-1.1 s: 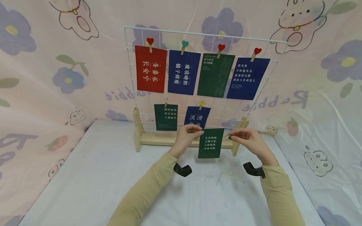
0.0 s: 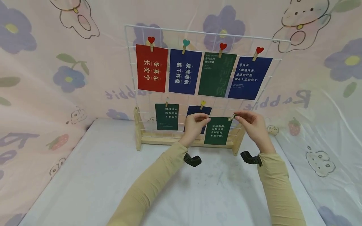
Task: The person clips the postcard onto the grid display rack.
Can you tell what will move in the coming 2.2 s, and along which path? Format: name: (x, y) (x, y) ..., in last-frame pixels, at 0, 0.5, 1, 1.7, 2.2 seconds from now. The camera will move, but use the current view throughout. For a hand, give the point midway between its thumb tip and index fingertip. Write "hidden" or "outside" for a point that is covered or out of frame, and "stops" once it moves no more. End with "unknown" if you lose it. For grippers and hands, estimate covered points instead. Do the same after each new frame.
dark green postcard with white text: (218, 131) (220, 126) (222, 124) stops
small wooden clip with dark green heart: (232, 117) (235, 110) (236, 109) (234, 108) (232, 108)
left hand: (212, 118) (215, 114) (217, 111) stops
right hand: (238, 114) (241, 107) (242, 107) (241, 106) (239, 105)

